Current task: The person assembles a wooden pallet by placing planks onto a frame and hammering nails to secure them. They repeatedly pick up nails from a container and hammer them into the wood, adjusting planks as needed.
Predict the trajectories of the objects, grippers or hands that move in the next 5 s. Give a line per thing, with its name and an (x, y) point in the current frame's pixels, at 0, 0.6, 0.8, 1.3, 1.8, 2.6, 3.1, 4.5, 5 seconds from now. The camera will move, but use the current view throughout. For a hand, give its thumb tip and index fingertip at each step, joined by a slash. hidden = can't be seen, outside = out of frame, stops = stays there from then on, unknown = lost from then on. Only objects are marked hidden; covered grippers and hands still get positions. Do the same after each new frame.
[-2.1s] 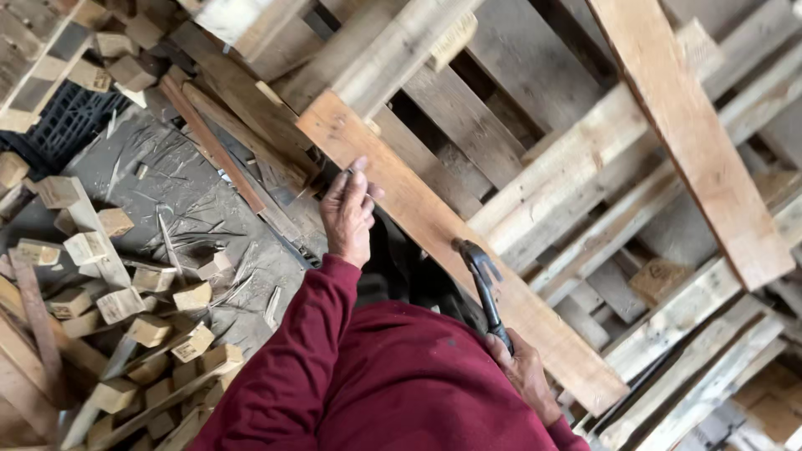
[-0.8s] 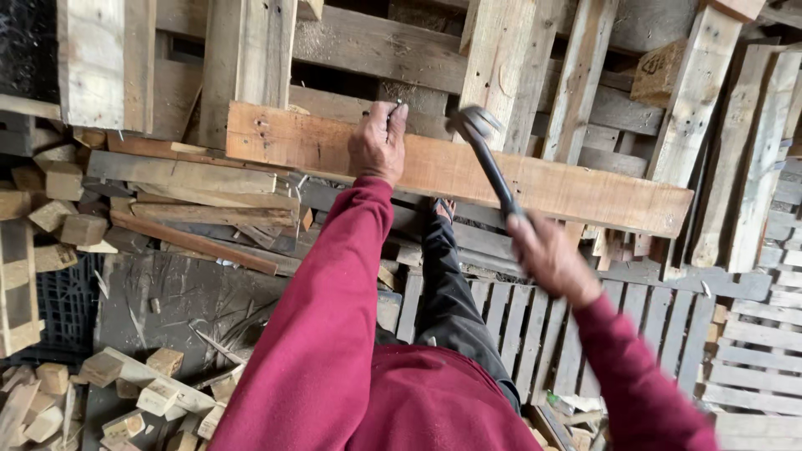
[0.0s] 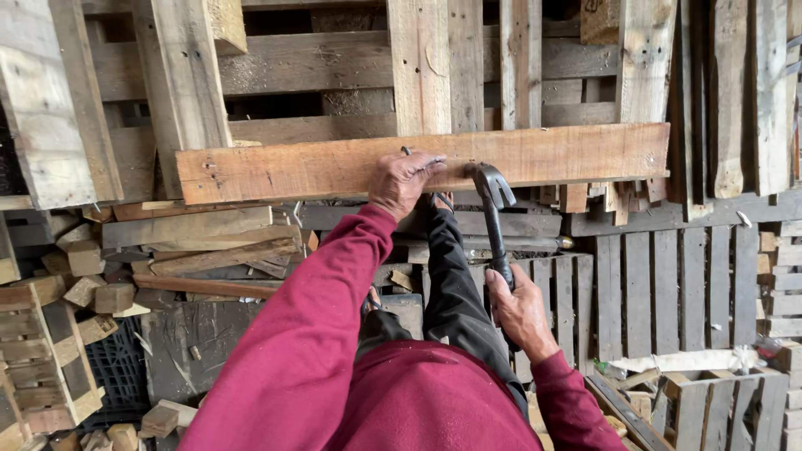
claw hammer with black grip: (495, 225) (506, 212) (505, 225) (643, 184) (483, 240) (512, 208) (492, 231) (448, 151) (489, 104)
handful of dark nails: (429, 164) (417, 162) (373, 109) (376, 122) (387, 118) (405, 107) (403, 109) hidden hidden
left hand: (443, 171)/(444, 157) (444, 164)/(444, 153) (395, 101)/(380, 112) (398, 117)/(381, 136) (408, 107)/(392, 131) (414, 99)/(405, 122) (419, 92)/(408, 118) (361, 104)/(354, 84) (344, 129)/(340, 132)
right hand: (489, 272)/(491, 283) (501, 268)/(502, 282) (493, 281)/(493, 295) (611, 224)/(604, 240) (484, 295)/(491, 303) (518, 279)/(516, 290) (531, 262)/(532, 274) (473, 209)/(487, 210) (513, 148)/(518, 134)

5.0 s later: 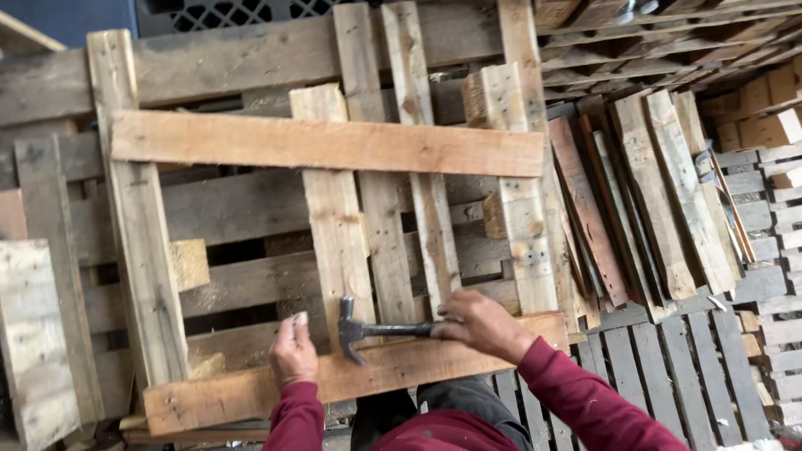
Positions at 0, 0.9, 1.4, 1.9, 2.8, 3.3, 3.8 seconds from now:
claw hammer with black grip: (395, 330) hidden hidden hidden hidden (453, 302) (410, 327)
long orange-tan wooden plank: (332, 144) (342, 128) (355, 113) (357, 117) (354, 126) (340, 113) (340, 113)
handful of dark nails: hidden hidden hidden hidden hidden (461, 118) (374, 231)
left hand: (299, 311)/(298, 310) (353, 155)/(360, 167) (504, 105)/(495, 95) (492, 137)/(477, 90) (501, 150)/(477, 106) (464, 102)/(466, 111) (359, 203)/(372, 210)
right hand: (440, 322)/(444, 306) (515, 137)/(514, 134) (493, 161)/(504, 139) (494, 150)/(512, 134) (512, 137)/(520, 124) (519, 119)/(530, 99) (424, 350)/(419, 323)

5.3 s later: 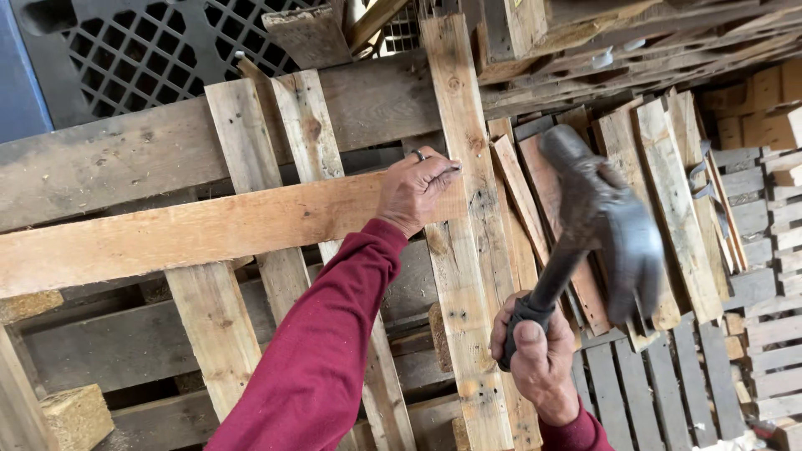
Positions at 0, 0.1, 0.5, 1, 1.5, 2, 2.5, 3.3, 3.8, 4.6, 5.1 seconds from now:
claw hammer with black grip: (570, 248) (499, 244) (525, 242) (494, 240) (492, 243) (499, 249) (355, 278) (54, 321) outside (127, 309) (10, 319)
long orange-tan wooden plank: (226, 225) (226, 225) (217, 223) (201, 225) (197, 227) (183, 226) (166, 218) (166, 218) (115, 234) (32, 271) (32, 271)
handful of dark nails: (441, 173) (442, 172) (399, 152) (373, 143) (374, 145) (376, 135) (259, 275) outside outside outside outside
left hand: (461, 172)/(462, 165) (465, 169)/(465, 162) (402, 137)/(413, 131) (375, 126)/(382, 119) (367, 121)/(379, 127) (365, 101)/(384, 113) (241, 262)/(239, 248) outside outside outside outside
right hand: (519, 314)/(503, 307) (505, 295)/(496, 301) (519, 290)/(508, 292) (548, 286)/(525, 295) (517, 259)/(507, 271) (514, 275)/(509, 294) (398, 294)/(401, 302) (161, 322)/(195, 328) (107, 287)/(145, 310) (204, 340)/(227, 343) (124, 346)/(166, 342)

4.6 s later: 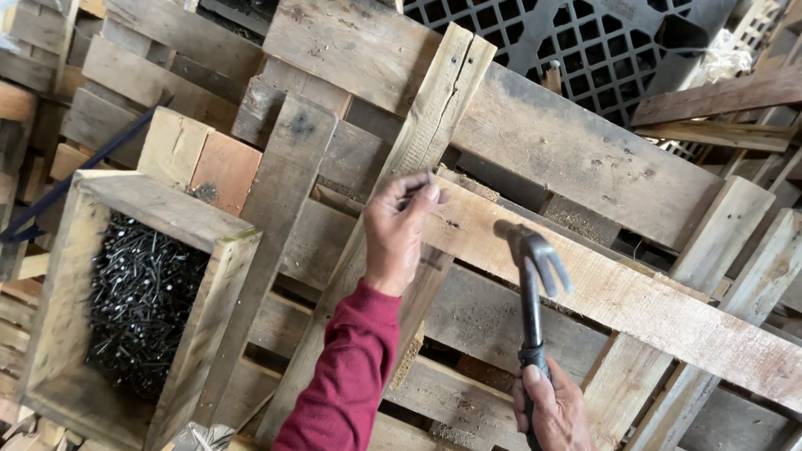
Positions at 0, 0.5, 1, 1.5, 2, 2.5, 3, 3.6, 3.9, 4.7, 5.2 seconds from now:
claw hammer with black grip: (530, 313) (543, 294) (699, 280) (635, 272) (531, 324) (543, 317) (549, 261) (536, 170) (527, 190) (533, 202) (568, 218)
handful of dark nails: (414, 195) (438, 195) (410, 189) (424, 193) (418, 209) (420, 206) (420, 203) (432, 192) (434, 197) (433, 200) (424, 205)
left hand: (436, 190)/(435, 185) (451, 184)/(449, 178) (426, 177)/(433, 171) (438, 191)/(435, 181) (437, 199)/(434, 191) (437, 195)/(434, 190) (438, 190)/(438, 194) (447, 177)/(448, 179) (449, 183)/(448, 183) (447, 189)/(446, 187) (437, 192)/(437, 191)
right hand: (528, 366)/(517, 369) (538, 358)/(522, 356) (598, 370)/(563, 346) (588, 354)/(554, 354) (528, 371)/(519, 383) (544, 359)/(535, 375) (545, 303)/(534, 317) (566, 211)/(612, 237) (553, 219)/(599, 241) (566, 246)/(599, 269) (610, 208)/(601, 248)

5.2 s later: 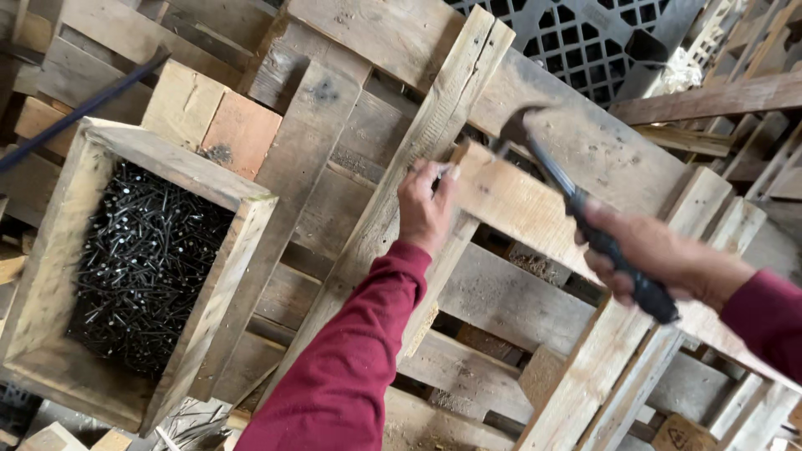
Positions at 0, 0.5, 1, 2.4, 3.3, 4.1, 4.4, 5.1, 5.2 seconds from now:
claw hammer with black grip: (570, 198) (596, 237) outside (585, 222) (528, 238) (546, 276) (541, 281) (524, 252) (622, 258)
long orange-tan wooden plank: (620, 263) (647, 285) (620, 284) (640, 274) stops
handful of dark nails: (439, 182) (427, 190) (400, 187) (438, 168) (410, 165) (426, 218) (449, 175) (467, 182) (445, 170)
left hand: (453, 169)/(450, 170) (439, 183)/(438, 183) (422, 179)/(419, 182) (453, 153)/(449, 153) (414, 150)/(416, 154) (410, 182)/(422, 200) (462, 169)/(464, 167) (480, 177)/(478, 174) (460, 164)/(463, 165)
right hand: (609, 189)/(598, 226) (620, 250)/(596, 277) outside/(788, 432) (586, 271)/(567, 282) (528, 268)/(518, 284) (519, 319)/(516, 319) (522, 330)/(511, 330) (525, 305)/(514, 310) (578, 328)/(555, 318)

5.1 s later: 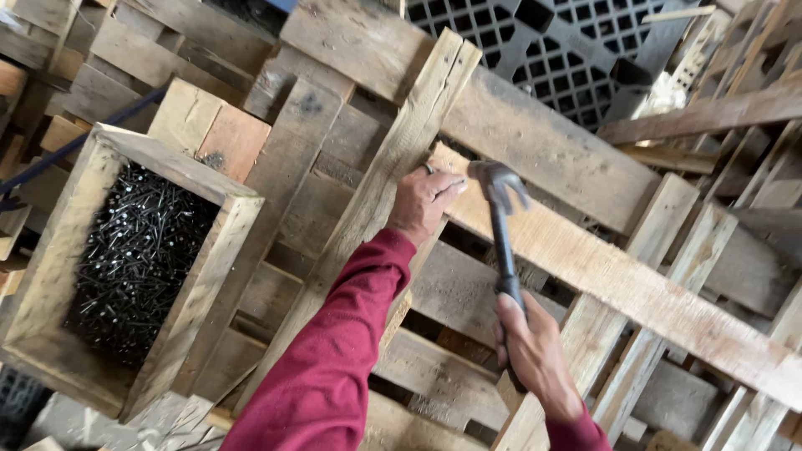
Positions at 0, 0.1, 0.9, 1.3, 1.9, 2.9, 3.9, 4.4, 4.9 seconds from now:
claw hammer with black grip: (504, 253) (588, 249) (517, 249) (526, 282) (503, 255) (531, 258) (625, 274) (512, 267) (478, 236)
handful of dark nails: (449, 189) (427, 177) (375, 181) (389, 177) (398, 200) (425, 181) (372, 173) stops
left hand: (461, 184)/(460, 181) (441, 171)/(445, 173) (374, 168)/(372, 158) (383, 163)/(394, 167) (380, 180)/(392, 180) (433, 175)/(433, 166) (376, 168)/(365, 157) (376, 169)/(374, 156) (374, 159)/(370, 147)
right hand: (505, 304)/(496, 312) (548, 318)/(530, 312) (536, 288)/(523, 305) (507, 271)/(503, 279) (508, 307)/(495, 316) (519, 316)/(506, 310) (512, 272)/(516, 284) (490, 268)/(493, 278) (488, 283)/(482, 295)

